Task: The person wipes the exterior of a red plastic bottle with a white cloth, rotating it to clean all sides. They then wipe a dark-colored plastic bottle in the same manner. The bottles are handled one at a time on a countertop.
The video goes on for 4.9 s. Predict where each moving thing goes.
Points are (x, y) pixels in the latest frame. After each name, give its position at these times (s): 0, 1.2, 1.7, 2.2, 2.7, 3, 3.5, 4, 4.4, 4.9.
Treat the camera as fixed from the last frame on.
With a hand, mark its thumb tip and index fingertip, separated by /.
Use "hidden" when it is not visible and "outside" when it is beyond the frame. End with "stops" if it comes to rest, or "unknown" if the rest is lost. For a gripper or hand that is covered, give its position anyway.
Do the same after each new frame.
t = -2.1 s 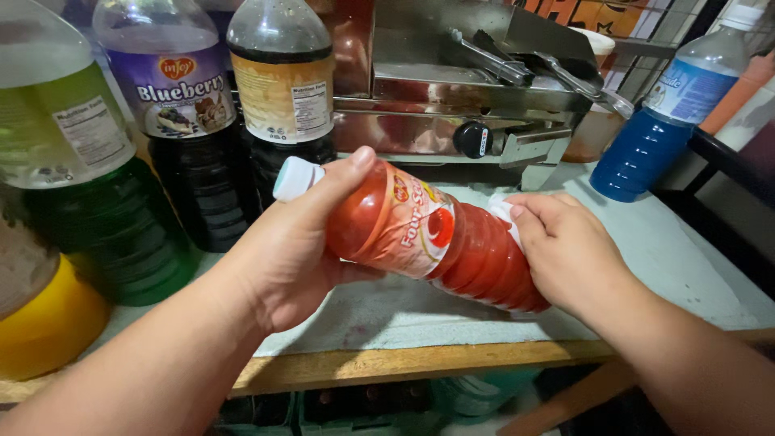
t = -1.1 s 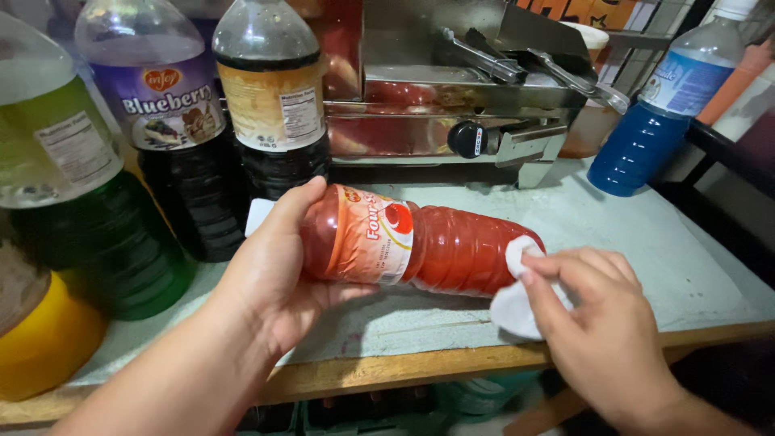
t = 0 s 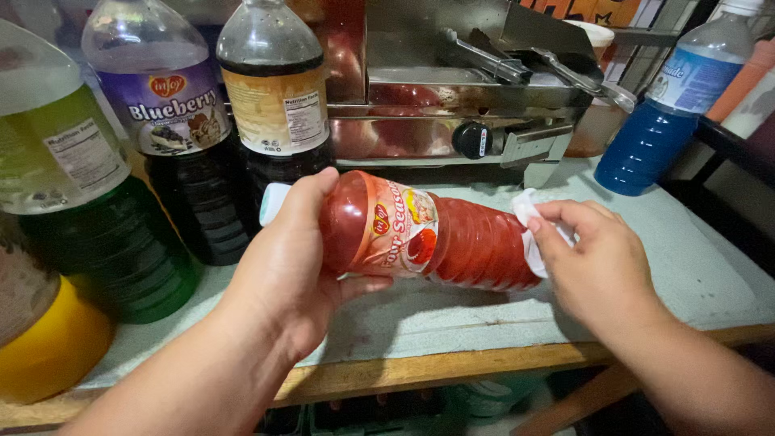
red syrup bottle: (418, 234) (412, 232) (417, 233) (418, 243) (425, 240) (420, 236) (423, 239) (437, 241) (415, 245) (417, 238)
white cloth: (533, 228) (520, 237) (531, 234) (506, 256) (490, 207) (504, 260) (522, 246) (526, 225) (510, 229) (526, 256)
left hand: (329, 171)/(376, 189) (338, 159)/(370, 196) (341, 163)/(355, 179) (330, 166)/(373, 183) (345, 164)/(376, 169) (338, 155)/(376, 171) (337, 163)/(374, 174) (350, 162)/(383, 158) (328, 158)/(372, 187) (330, 161)/(372, 178)
right hand: (534, 223)/(538, 217) (521, 224)/(520, 209) (532, 229)/(535, 219) (511, 237)/(509, 225) (502, 213)/(494, 204) (513, 259)/(512, 239) (524, 236)/(526, 219) (538, 231)/(529, 220) (524, 234)/(516, 220) (535, 244)/(532, 225)

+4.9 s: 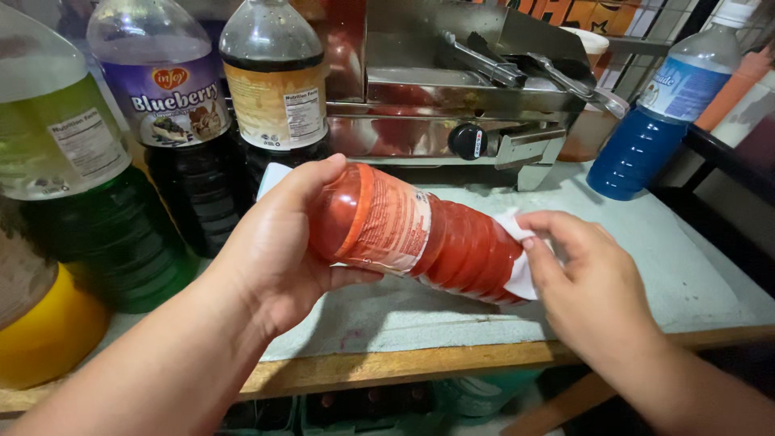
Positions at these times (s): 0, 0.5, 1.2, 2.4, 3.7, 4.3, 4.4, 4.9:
red syrup bottle: (414, 235) (411, 239) (395, 238) (401, 237) (425, 240) (416, 242) (417, 244) (422, 236)
white cloth: (519, 254) (520, 252) (537, 274) (534, 268) (536, 232) (489, 209) (472, 206) (519, 221)
left hand: (330, 159)/(370, 176) (327, 167)/(366, 184) (313, 166)/(356, 190) (315, 169)/(356, 190) (342, 180)/(369, 184) (330, 172)/(364, 191) (328, 169)/(366, 189) (345, 180)/(376, 180)
right hand: (528, 243)/(525, 224) (516, 235)/(520, 218) (551, 251)/(540, 248) (540, 250)/(543, 239) (537, 218)/(540, 218) (506, 214)/(499, 200) (491, 215)/(482, 199) (537, 223)/(522, 207)

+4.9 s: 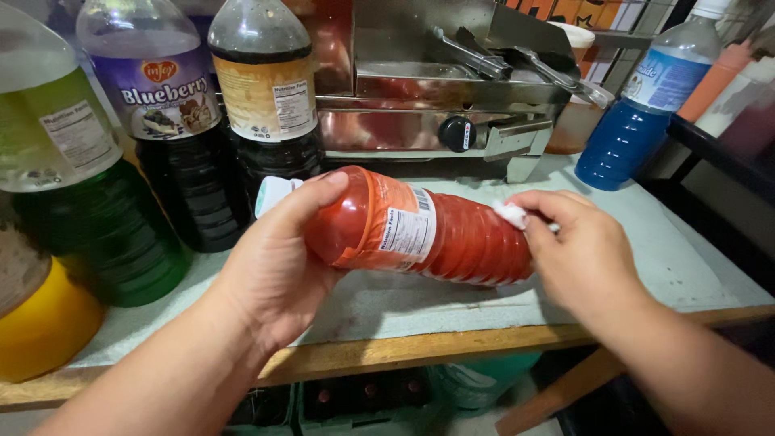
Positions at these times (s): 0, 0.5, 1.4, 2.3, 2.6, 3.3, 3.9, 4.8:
red syrup bottle: (414, 230) (409, 239) (399, 249) (402, 249) (407, 244) (406, 234) (413, 229) (407, 235)
white cloth: (511, 214) (512, 224) (460, 228) (490, 236) (531, 237) (482, 214) (490, 211) (515, 218)
left hand: (336, 175)/(367, 175) (329, 188)/(360, 196) (306, 174)/(333, 191) (318, 184)/(338, 188) (323, 171)/(353, 183) (318, 158)/(354, 174) (328, 133)/(355, 150) (324, 149)/(358, 172)
right hand: (529, 216)/(514, 201) (530, 226)/(509, 210) (490, 236)/(459, 217) (509, 259)/(490, 233) (536, 255)/(531, 236) (490, 234)/(487, 209) (498, 230)/(497, 210) (515, 225)/(508, 218)

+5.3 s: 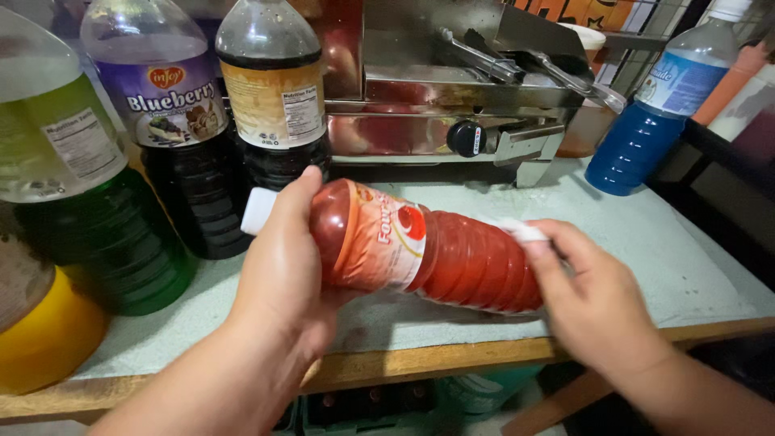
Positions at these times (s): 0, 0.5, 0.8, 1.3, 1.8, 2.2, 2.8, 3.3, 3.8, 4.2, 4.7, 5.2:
red syrup bottle: (406, 247) (395, 241) (403, 236) (408, 236) (401, 233) (396, 240) (390, 250) (393, 246) (381, 214) (401, 221) (395, 237) (385, 234)
white cloth: (523, 231) (521, 230) (517, 227) (485, 230) (472, 232) (532, 245) (496, 236) (543, 230) (512, 267) (535, 230) (531, 254) (501, 210)
left hand: (311, 164)/(348, 186) (296, 166)/(330, 183) (316, 161)/(340, 172) (329, 158)/(347, 176) (315, 150)/(346, 174) (297, 160)/(350, 187) (295, 179)/(328, 192) (285, 188)/(327, 188) (267, 147)/(300, 151) (306, 146)/(328, 134) (296, 160)/(323, 161) (287, 164)/(315, 170)
right hand: (533, 249)/(521, 237) (530, 251)/(519, 240) (520, 228)/(513, 220) (491, 234)/(474, 214) (482, 237)/(467, 217) (530, 233)/(527, 230) (503, 246)/(489, 225) (552, 218)/(523, 215) (535, 246)/(505, 254) (535, 211)/(507, 214) (521, 231)/(504, 241) (505, 218)/(503, 209)

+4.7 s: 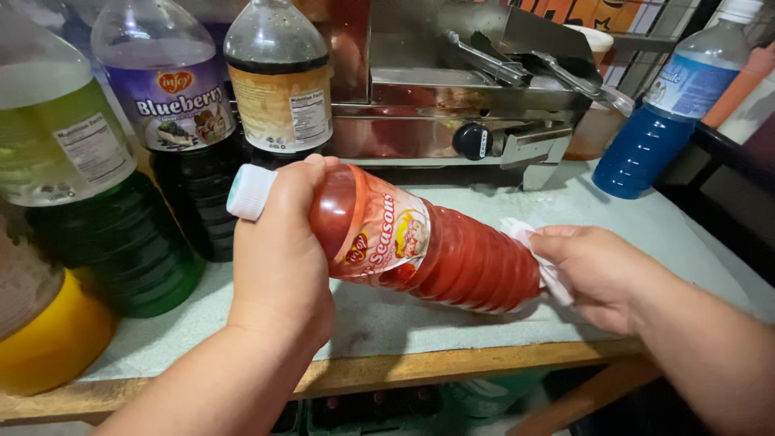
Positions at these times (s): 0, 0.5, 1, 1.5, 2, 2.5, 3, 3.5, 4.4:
red syrup bottle: (406, 240) (365, 247) (306, 291) (312, 304) (312, 299) (381, 250) (419, 242) (440, 234) outside
white cloth: (540, 258) (510, 213) (442, 217) (430, 207) (429, 216) (449, 203) (445, 215) (474, 218) (584, 255)
left hand: (308, 162)/(334, 163) (298, 166)/(326, 172) (303, 169)/(328, 176) (299, 171)/(321, 175) (306, 170)/(327, 172) (324, 144)/(360, 164) (296, 136)/(336, 167) (315, 154)/(339, 171) (492, 101)/(486, 113)
right hand: (530, 235)/(513, 244) (514, 221)/(512, 212) (462, 268)/(449, 231) (454, 246)/(446, 203) (444, 252)/(431, 203) (466, 223)/(442, 197) (475, 253)/(454, 214) (501, 272)/(480, 224) (548, 310)/(552, 207)

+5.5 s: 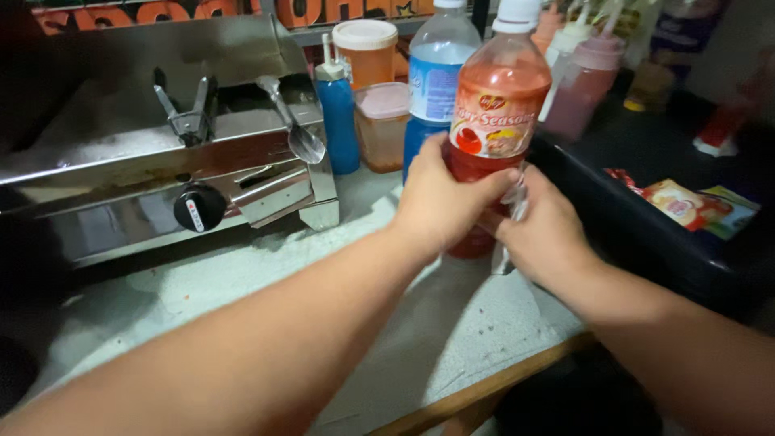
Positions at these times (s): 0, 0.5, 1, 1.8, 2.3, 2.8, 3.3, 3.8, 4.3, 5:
red syrup bottle: (490, 139) (508, 134) (574, 298) stops
white cloth: (511, 218) (531, 215) (534, 273) (344, 338) (256, 291) (232, 235) (202, 277) (195, 123) (43, 155) (89, 162)
dark syrup bottle with tan label: outside outside outside outside (61, 200) (62, 213) (39, 247) outside outside outside
left hand: (514, 178)/(455, 138) (496, 175)/(467, 157) (493, 236)/(467, 208) (77, 165)/outside (145, 227)/(28, 195) (168, 253)/(77, 211) (159, 275)/(52, 237) (106, 300)/(36, 251) (109, 320)/(63, 253) (127, 315)/(106, 253)
right hand: (476, 213)/(498, 172) (506, 204)/(502, 166) (526, 233)/(510, 239) (344, 327)/(332, 305) (246, 281)/(245, 281) (211, 216)/(215, 211) (193, 258)/(174, 233) (202, 90)/(193, 90) outside (49, 171)/(100, 152)

